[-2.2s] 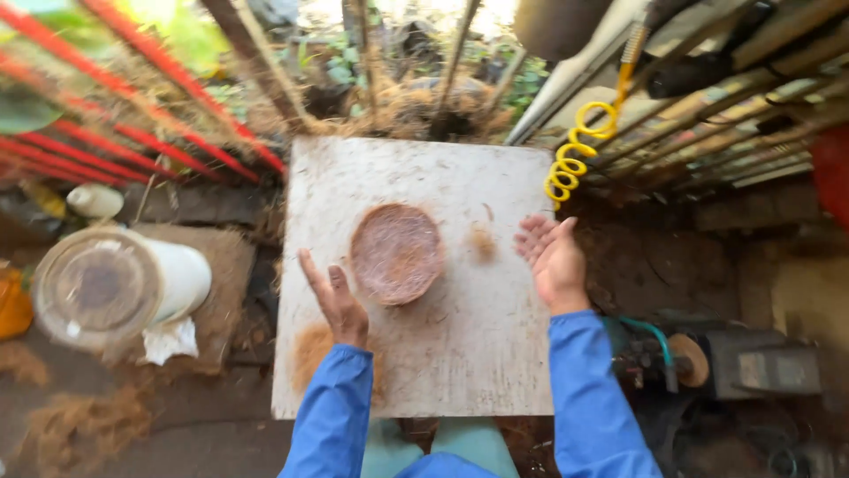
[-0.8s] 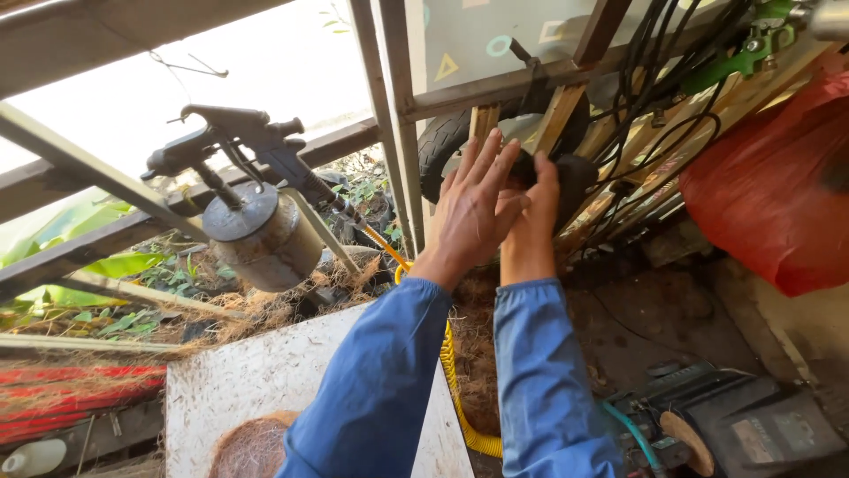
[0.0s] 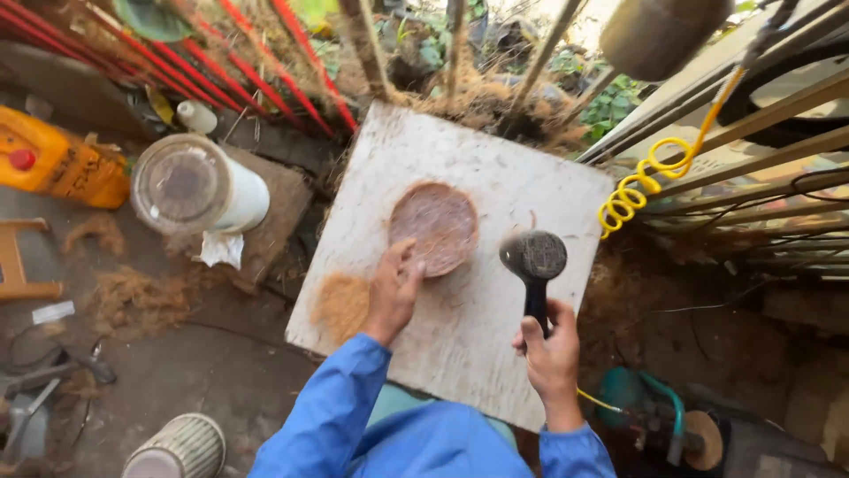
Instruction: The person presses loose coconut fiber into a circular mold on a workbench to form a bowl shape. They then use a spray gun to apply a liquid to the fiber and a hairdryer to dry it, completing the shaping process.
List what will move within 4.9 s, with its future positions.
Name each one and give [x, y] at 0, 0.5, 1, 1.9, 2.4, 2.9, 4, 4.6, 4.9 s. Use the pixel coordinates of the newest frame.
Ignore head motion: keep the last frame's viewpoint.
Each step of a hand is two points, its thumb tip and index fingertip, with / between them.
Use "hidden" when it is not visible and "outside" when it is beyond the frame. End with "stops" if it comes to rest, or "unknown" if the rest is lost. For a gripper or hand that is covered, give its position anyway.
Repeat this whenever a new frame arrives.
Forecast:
black hairdryer: [533, 263] [461, 271] [441, 281] [420, 242] [426, 235] [425, 271] [463, 214] [434, 217] [466, 223]
left hand: [420, 265]/[414, 242] [350, 258]/[359, 249] [359, 265]/[367, 258] [363, 267]/[367, 259] [363, 261]/[369, 257] [359, 258]/[369, 255] [363, 260]/[374, 258] stops
right hand: [527, 316]/[541, 306] [453, 318]/[459, 310] [438, 325]/[442, 316] [413, 284]/[420, 276] [419, 272]/[423, 268] [426, 309]/[431, 298] [455, 252]/[461, 249] [428, 254]/[435, 249] [459, 259]/[465, 256]

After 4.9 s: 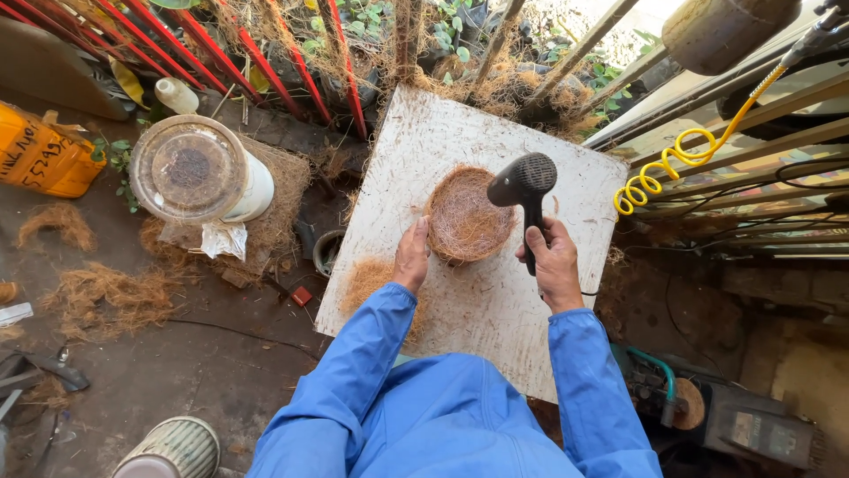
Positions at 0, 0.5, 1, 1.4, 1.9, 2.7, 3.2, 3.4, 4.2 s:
black hairdryer: [525, 186] [528, 232] [477, 232] [477, 226] [480, 237] [523, 188] [507, 237] [478, 230] [470, 223]
right hand: [530, 225]/[531, 222] [538, 273]/[536, 268] [490, 274]/[490, 262] [492, 268]/[491, 258] [496, 278]/[496, 268] [527, 230]/[530, 225] [518, 277]/[518, 271] [490, 271]/[492, 262] [483, 265]/[484, 255]

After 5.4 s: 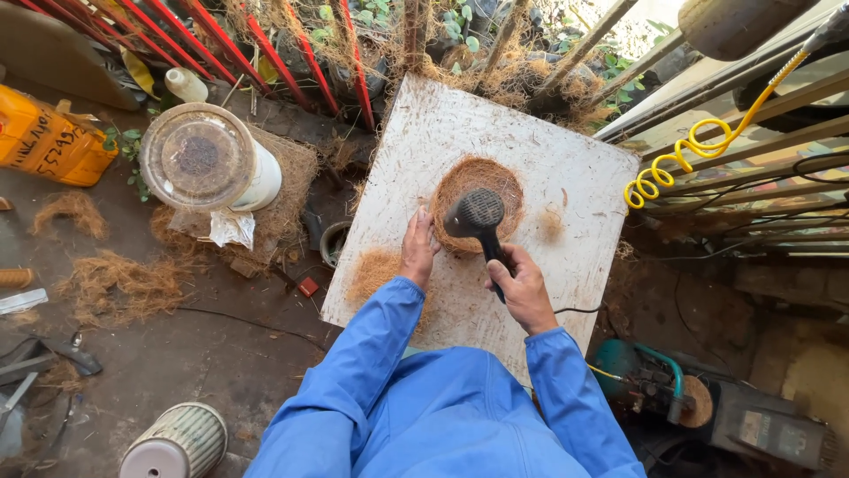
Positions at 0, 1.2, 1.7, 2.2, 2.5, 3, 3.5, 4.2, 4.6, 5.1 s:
black hairdryer: [476, 219] [487, 222] [478, 195] [474, 193] [489, 165] [534, 164] [539, 176] [480, 200] [531, 183] [498, 226]
right hand: [488, 261]/[490, 251] [498, 261]/[499, 255] [488, 238]/[489, 230] [485, 234]/[487, 229] [497, 207]/[499, 203] [538, 204]/[540, 203] [544, 216]/[546, 216] [492, 241]/[494, 234] [536, 224]/[538, 221] [512, 266]/[514, 259]

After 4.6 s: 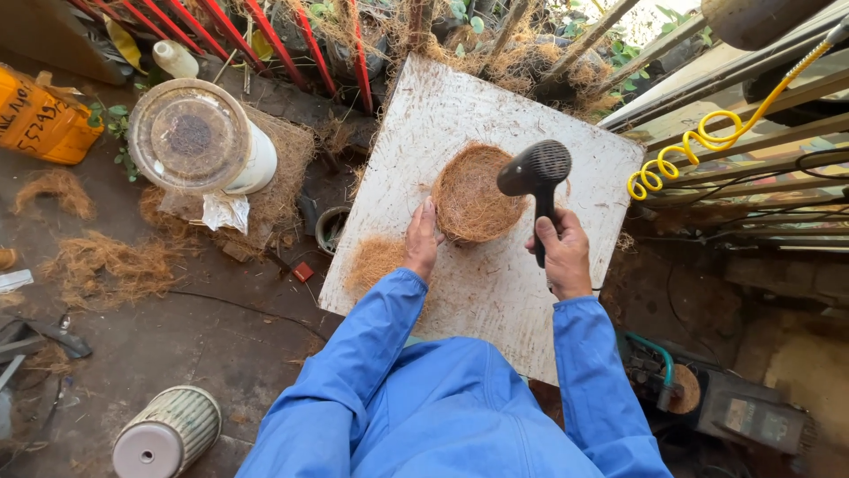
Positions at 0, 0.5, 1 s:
black hairdryer: [537, 174] [503, 217] [503, 163]
right hand: [542, 216]/[543, 213] [516, 259]/[517, 251] [513, 207]/[513, 202]

